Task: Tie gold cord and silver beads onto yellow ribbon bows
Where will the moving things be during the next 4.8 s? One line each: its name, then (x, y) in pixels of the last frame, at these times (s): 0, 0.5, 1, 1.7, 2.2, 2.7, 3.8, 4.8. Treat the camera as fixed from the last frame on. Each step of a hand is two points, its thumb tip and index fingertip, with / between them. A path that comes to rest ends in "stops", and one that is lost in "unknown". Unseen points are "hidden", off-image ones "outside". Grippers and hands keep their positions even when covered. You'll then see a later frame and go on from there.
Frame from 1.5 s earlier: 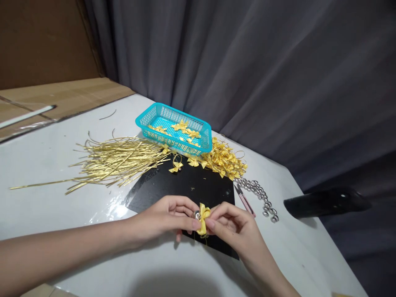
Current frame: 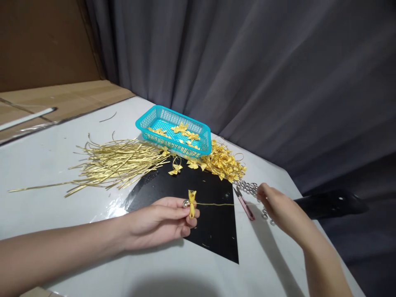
yellow ribbon bow with silver bead: (192, 203) (191, 208) (191, 203) (198, 211) (199, 245) (197, 214) (193, 215) (193, 215)
needle with yellow thread: (226, 205) (228, 205) (230, 201) (219, 221) (220, 250) (209, 228) (219, 223) (201, 232)
left hand: (193, 212)/(196, 209) (194, 221)/(197, 216) (194, 216)/(195, 210) (195, 219)/(202, 214) (197, 237)/(198, 224) unknown
right hand: (262, 196)/(263, 201) (267, 193)/(270, 197) (274, 193)/(275, 195) (226, 217)/(226, 221) (211, 239)/(212, 236) (197, 204)/(202, 210) (224, 216)/(222, 220) (222, 202)/(214, 193)

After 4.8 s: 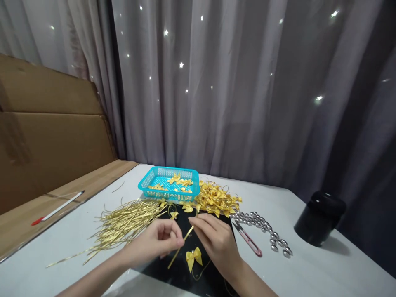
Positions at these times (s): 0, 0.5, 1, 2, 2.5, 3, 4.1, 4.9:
gold cord piece: (181, 247) (186, 231) (178, 259) (183, 247) (183, 248) (182, 248) (182, 264) (185, 270)
left hand: (186, 239)/(178, 243) (180, 242)/(173, 247) (182, 238)/(179, 244) (186, 242)/(187, 251) (186, 248)/(187, 255) (186, 244)/(186, 255) (183, 254)/(183, 265) (182, 263)/(183, 273)
right hand: (195, 227)/(187, 219) (175, 251)/(170, 253) (181, 253)/(173, 249) (185, 230)/(185, 233) (183, 229)/(184, 234) (183, 230)/(184, 235) (186, 250)/(181, 256) (187, 259)/(185, 263)

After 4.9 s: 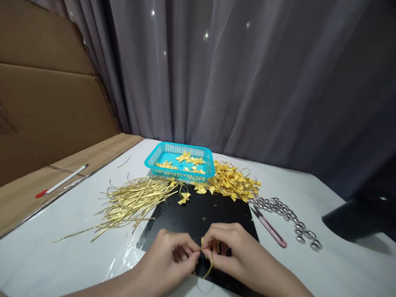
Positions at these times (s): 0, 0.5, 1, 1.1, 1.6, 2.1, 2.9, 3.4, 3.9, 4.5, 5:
yellow ribbon bow with silver bead: (209, 246) (209, 246) (212, 262) (214, 269) (211, 259) (206, 247) (208, 260) (207, 261) (208, 260) (209, 256) (207, 254)
gold cord piece: (204, 264) (230, 280) (244, 250) (245, 232) (217, 282) outside (215, 272) (214, 268) (215, 270) (216, 266) (213, 265)
needle with yellow thread: (218, 267) (219, 269) (248, 271) (246, 268) (246, 268) (222, 260) (209, 235) stops
left hand: (199, 254)/(200, 263) (202, 244)/(201, 236) (216, 267)/(206, 259) (218, 274)/(206, 262) (216, 262)/(207, 256) (207, 248)/(202, 248) (211, 263)/(205, 257) (206, 258)/(204, 258) (213, 260)/(203, 260) (211, 256)/(206, 260) (210, 257)/(203, 258)
right hand: (206, 253)/(204, 258) (229, 269)/(227, 269) (237, 255)/(236, 251) (241, 233)/(241, 233) (217, 274)/(221, 282) outside (215, 266)/(218, 271) (211, 261)/(217, 266) (212, 256)/(217, 264) (212, 254)/(218, 260) (210, 252)/(215, 257)

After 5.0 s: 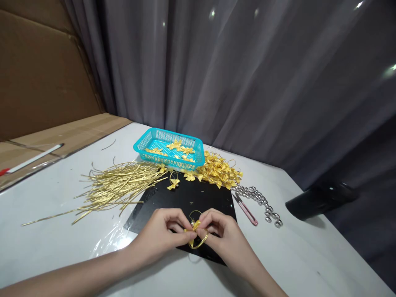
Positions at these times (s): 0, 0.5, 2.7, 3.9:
yellow ribbon bow with silver bead: (194, 231) (190, 232) (181, 193) (184, 207)
gold cord piece: (199, 240) (195, 240) (183, 205) (184, 216)
needle with yellow thread: (196, 214) (193, 216) (221, 253) (188, 231)
left hand: (197, 234)/(190, 235) (192, 233)/(182, 229) (176, 198)/(172, 204) (186, 205)/(172, 203)
right hand: (197, 229)/(201, 234) (194, 232)/(198, 239) (240, 195)/(246, 196) (194, 225)/(196, 207)

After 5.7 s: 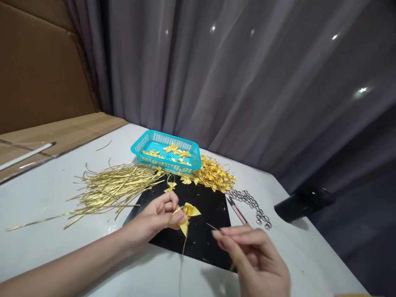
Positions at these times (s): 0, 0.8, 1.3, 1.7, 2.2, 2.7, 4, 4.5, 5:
yellow ribbon bow with silver bead: (187, 216) (189, 221) (189, 222) (189, 221) (189, 221) (189, 223) (184, 233) (184, 233) (184, 230)
gold cord piece: (177, 218) (179, 221) (181, 221) (182, 221) (183, 220) (184, 220) (182, 224) (183, 224) (182, 219)
needle with yellow thread: (214, 229) (201, 245) (197, 249) (196, 249) (194, 247) (192, 246) (189, 250) (188, 252) (186, 253)
left hand: (187, 213)/(170, 210) (190, 219)/(175, 218) (190, 222)/(188, 218) (190, 222)/(190, 215) (189, 221)/(190, 215) (189, 224)/(190, 218) (189, 229)/(191, 223) (190, 229)/(195, 223) (188, 224)/(193, 217)
right hand: (218, 231)/(225, 241) (208, 230)/(201, 227) (204, 232)/(196, 228) (205, 232)/(197, 227) (205, 232)/(197, 228) (205, 231)/(194, 226) (202, 232)/(194, 234) (202, 231)/(194, 234) (198, 234)/(191, 230)

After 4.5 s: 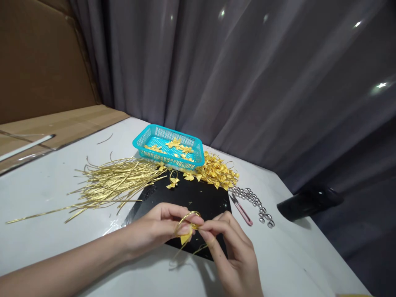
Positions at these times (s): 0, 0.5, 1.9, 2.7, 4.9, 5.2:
yellow ribbon bow with silver bead: (189, 232) (189, 229) (189, 224) (188, 235) (189, 239) hidden
gold cord piece: (188, 222) (187, 217) (185, 218) (185, 227) (188, 251) (190, 251)
needle with yellow thread: (193, 251) (191, 252) (183, 252) (179, 256) hidden (199, 248)
left hand: (195, 228)/(200, 221) (194, 223)/(199, 215) (193, 222)/(180, 217) (193, 235)/(179, 224) (181, 239)/(178, 239) (183, 243)/(179, 242)
right hand: (207, 230)/(199, 233) (203, 232)/(196, 229) (194, 233)/(199, 231) (194, 244)/(202, 233) unknown

